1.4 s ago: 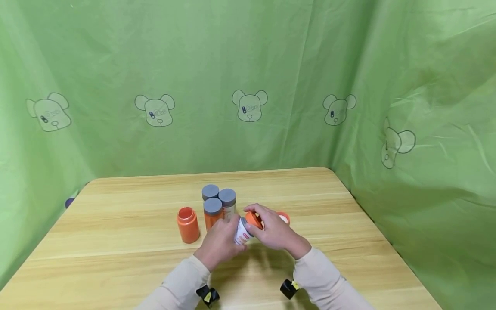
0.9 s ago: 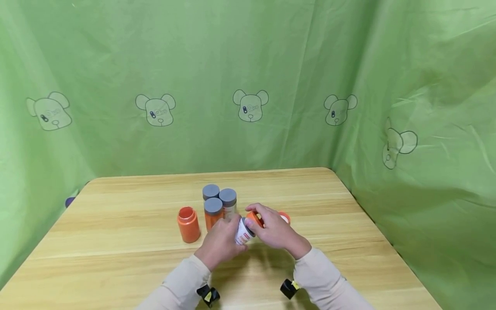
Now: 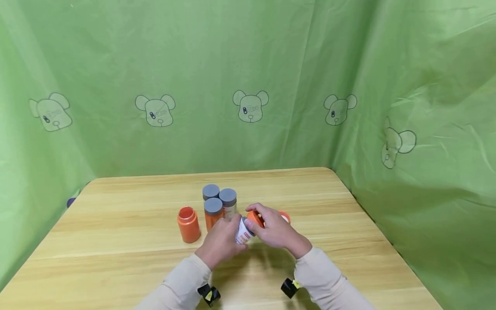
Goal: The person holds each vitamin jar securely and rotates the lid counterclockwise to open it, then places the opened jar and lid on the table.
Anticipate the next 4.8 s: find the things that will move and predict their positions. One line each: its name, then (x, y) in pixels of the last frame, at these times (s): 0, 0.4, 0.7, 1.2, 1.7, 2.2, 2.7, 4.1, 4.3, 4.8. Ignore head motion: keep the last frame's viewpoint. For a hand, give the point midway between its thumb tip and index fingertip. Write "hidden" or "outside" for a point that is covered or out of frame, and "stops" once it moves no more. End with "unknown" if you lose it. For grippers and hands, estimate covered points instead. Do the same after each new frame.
gray vitamin jar with white label: (243, 232) (244, 232) (245, 233) (245, 232) (245, 231) (248, 229) (250, 226) (254, 211) (256, 211) (249, 212)
orange jar lid: (255, 219) (256, 219) (256, 219) (259, 216) (272, 215) (286, 211) (284, 206) (275, 205) stops
left hand: (257, 232) (257, 233) (258, 233) (257, 233) (260, 232) (262, 230) (265, 222) (268, 205) (266, 204) (261, 212)
right hand: (257, 215) (258, 216) (259, 216) (261, 215) (274, 212) (294, 208) (297, 207) (287, 207) (286, 202) (264, 188)

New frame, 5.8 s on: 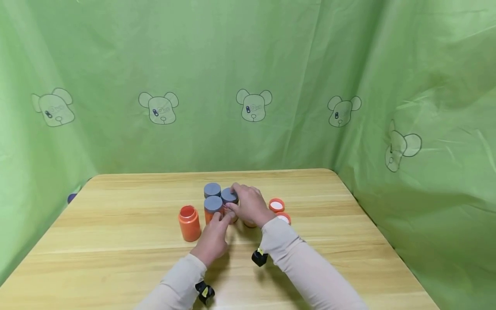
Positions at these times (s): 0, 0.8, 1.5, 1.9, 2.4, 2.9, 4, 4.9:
gray vitamin jar with white label: (229, 208) (237, 226) (236, 231) (239, 233) stops
gray jar lid: (229, 195) (238, 210) (242, 215) (247, 221) stops
left hand: (241, 227) (246, 228) (255, 230) (253, 234) stops
right hand: (240, 197) (244, 206) (246, 213) (253, 216) stops

